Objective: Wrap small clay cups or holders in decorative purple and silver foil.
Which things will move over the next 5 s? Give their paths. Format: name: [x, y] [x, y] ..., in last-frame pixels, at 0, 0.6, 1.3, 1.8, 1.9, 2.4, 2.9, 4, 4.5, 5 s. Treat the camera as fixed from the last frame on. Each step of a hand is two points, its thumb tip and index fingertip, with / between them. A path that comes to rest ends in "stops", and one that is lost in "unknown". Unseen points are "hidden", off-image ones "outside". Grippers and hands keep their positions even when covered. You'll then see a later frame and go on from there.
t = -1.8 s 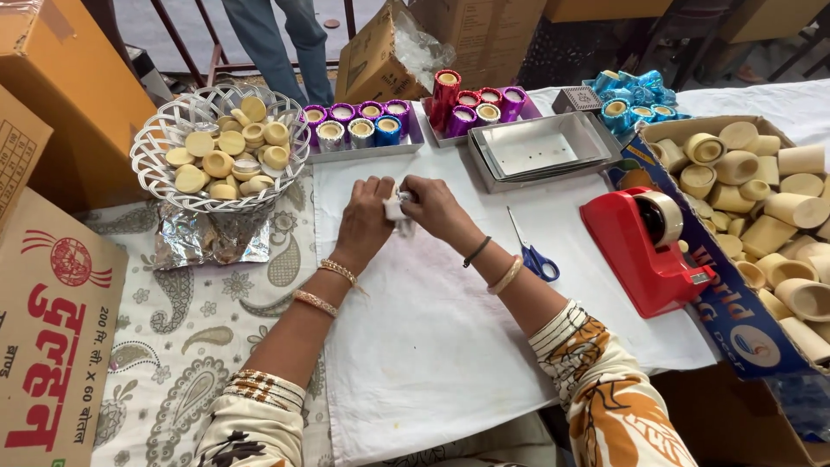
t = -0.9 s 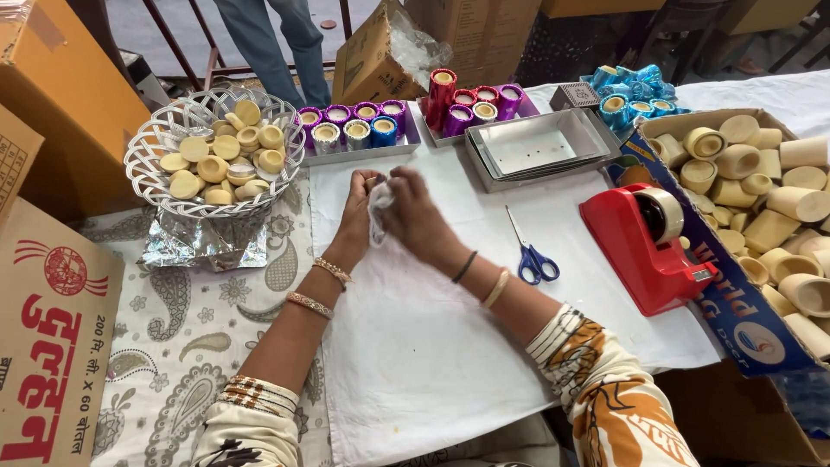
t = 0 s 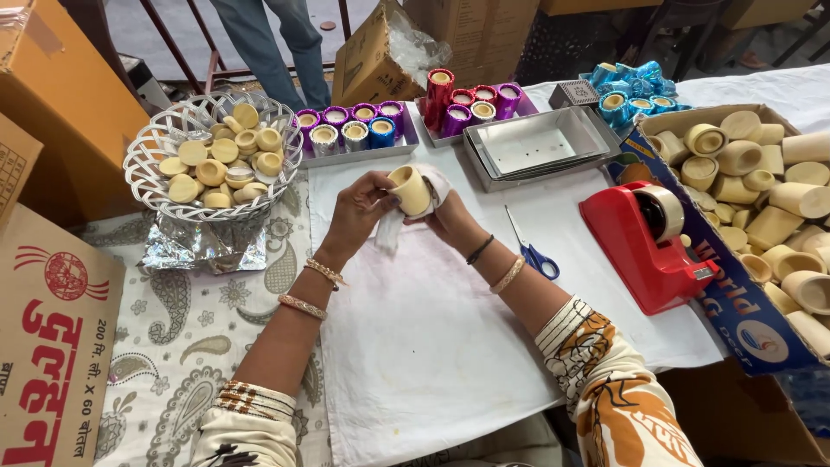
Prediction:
small cream cylindrical cup: [410, 191] [395, 198] [397, 204] [387, 195] [390, 195] [394, 206] [387, 216] [393, 201] [404, 194] [406, 194]
white wiping rag: [418, 202] [426, 198] [418, 210] [419, 210] [432, 199] [550, 208] stops
purple and silver foil sheet: [206, 244] [206, 244] [206, 244] [206, 244] [206, 244] [206, 244] [186, 254] [183, 245] [296, 235] [394, 202]
left hand: [400, 201]/[395, 191] [406, 208]/[386, 177] [410, 220]/[400, 182] [405, 213]/[390, 163] [408, 214]/[389, 166] [410, 227]/[396, 178] [238, 280]/[252, 241] [187, 249]/[193, 251] [265, 228]/[267, 229] [345, 186]/[354, 183]
right hand: [425, 174]/[408, 172] [425, 173]/[417, 173] [402, 206]/[398, 190] [416, 200]/[405, 175] [430, 195]/[417, 173] [551, 205]/[545, 182] [496, 181]/[503, 170] [388, 223]/[387, 188] [395, 214]/[395, 178] [399, 172]/[393, 164]

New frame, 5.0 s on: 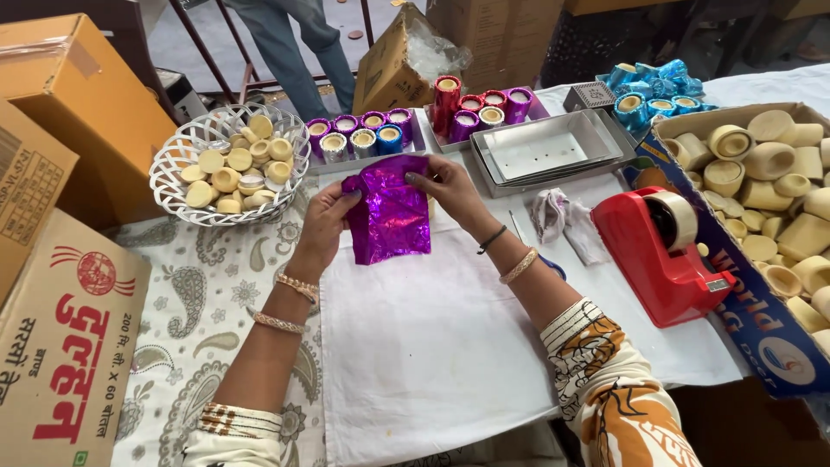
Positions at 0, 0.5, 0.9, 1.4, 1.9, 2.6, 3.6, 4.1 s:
small cream cylindrical cup: [417, 200] [419, 200] [420, 200] [420, 200] [427, 189] [392, 209] stops
purple and silver foil sheet: [390, 210] [389, 225] [378, 188] [384, 234] [394, 230] [384, 239] [389, 239] [385, 221]
left hand: [356, 192]/[365, 189] [375, 203]/[373, 186] [348, 192]/[344, 184] [345, 239]/[352, 245] [392, 265]/[396, 231] [371, 252]/[373, 223] [366, 240]/[375, 229] [385, 224]/[378, 219]
right hand: [408, 178]/[404, 170] [402, 191]/[403, 188] [412, 180]/[415, 173] [438, 183]/[435, 182] [427, 210]/[428, 178] [389, 225]/[400, 193] [389, 230]/[398, 206] [395, 224]/[401, 207]

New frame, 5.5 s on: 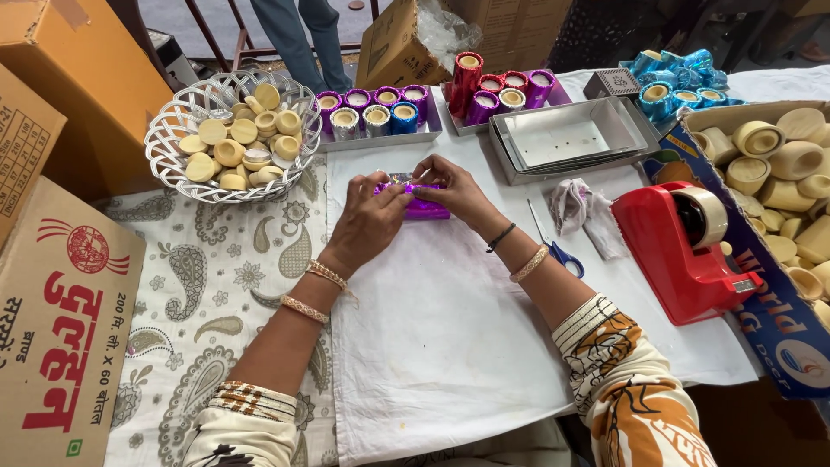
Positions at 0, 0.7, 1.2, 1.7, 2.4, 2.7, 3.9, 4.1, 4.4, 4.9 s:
left hand: [403, 210]/[408, 193] [405, 216]/[407, 197] [406, 218]/[407, 200] [406, 218]/[409, 195] [408, 216]/[408, 194] [408, 215]/[407, 195] [360, 193]/[360, 190] [380, 190]/[378, 173] [405, 204]/[403, 188] [403, 202]/[402, 188]
right hand: [414, 191]/[416, 178] [434, 173]/[436, 167] [428, 179]/[424, 162] [428, 177]/[419, 175] [419, 184]/[417, 181] [420, 194]/[415, 187] [417, 204]/[411, 197] [417, 205]/[411, 197] [419, 204]/[413, 195] [417, 194]/[415, 187]

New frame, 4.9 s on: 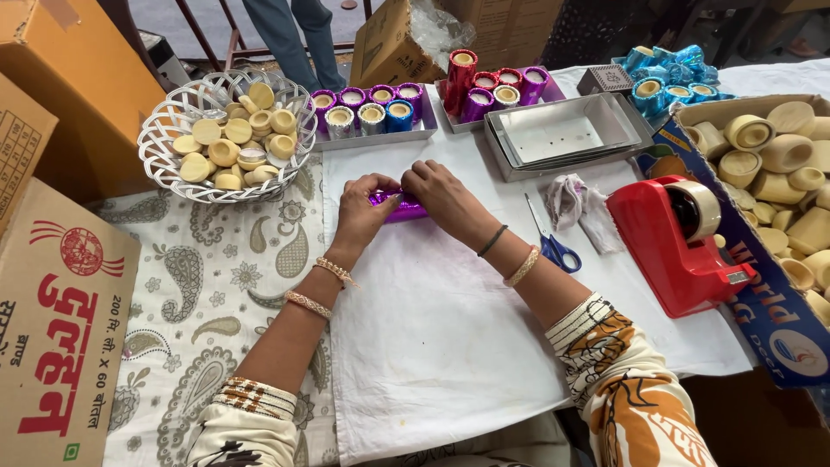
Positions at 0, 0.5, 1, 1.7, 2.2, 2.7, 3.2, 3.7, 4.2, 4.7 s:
purple and silver foil sheet: [401, 206] [401, 206] [402, 206] [416, 201] [414, 194] stops
right hand: [412, 193]/[411, 186] [420, 199]/[414, 195] [417, 201]/[414, 194] [447, 194]/[460, 188] [712, 224]/[724, 225] [732, 247]/[739, 245] [733, 247]/[736, 247] [754, 255]/[774, 244] [753, 269]/[773, 269] [755, 276]/[759, 276]

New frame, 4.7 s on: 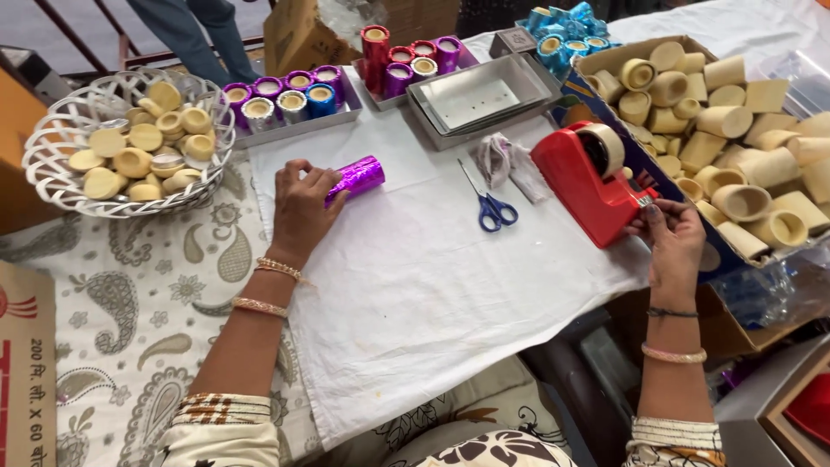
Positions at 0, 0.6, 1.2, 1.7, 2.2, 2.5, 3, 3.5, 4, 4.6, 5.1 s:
left hand: [345, 194]/[337, 179] [347, 196]/[338, 181] [350, 199]/[340, 181] [353, 198]/[344, 180] [353, 197]/[343, 184] [354, 197]/[346, 176] [354, 197]/[345, 168] [354, 197]/[344, 172] [355, 202]/[336, 159] [350, 204]/[336, 176] [352, 209]/[334, 175]
right hand: [655, 204]/[657, 203] [591, 227]/[598, 209] [363, 164]/[360, 161] [353, 165]/[356, 163] [352, 172]/[352, 152] [367, 162]/[363, 155] [364, 170]/[356, 163] [363, 168]/[356, 160] [359, 186]/[348, 167] [367, 192]/[345, 155] [365, 196]/[345, 172]

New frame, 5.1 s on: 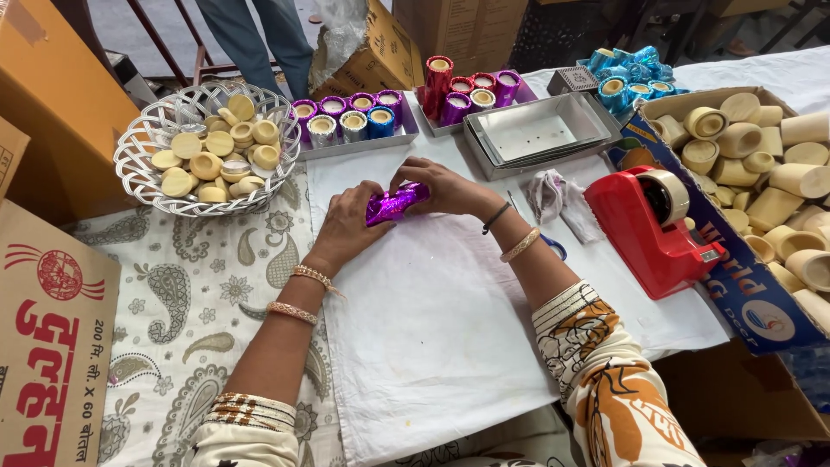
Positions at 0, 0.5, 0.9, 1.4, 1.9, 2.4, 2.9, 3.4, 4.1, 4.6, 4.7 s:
purple and silver foil sheet: [397, 202] [394, 198] [384, 176] [390, 193] [386, 205] stops
left hand: [393, 226]/[380, 192] [389, 221]/[376, 191] [386, 200]/[364, 177] [388, 192]/[374, 172] [384, 198]/[373, 188] [385, 195]/[367, 185] [382, 196]/[365, 186] [383, 196]/[365, 187] [379, 197]/[369, 188] [377, 196]/[364, 174] [378, 196]/[367, 173]
right hand: [408, 215]/[391, 190] [417, 199]/[405, 169] [398, 167]/[401, 154] [395, 201]/[387, 154] [394, 219]/[379, 177] [391, 205]/[382, 176] [388, 202]/[394, 181] [391, 195]/[390, 176] [388, 198]/[380, 173] stops

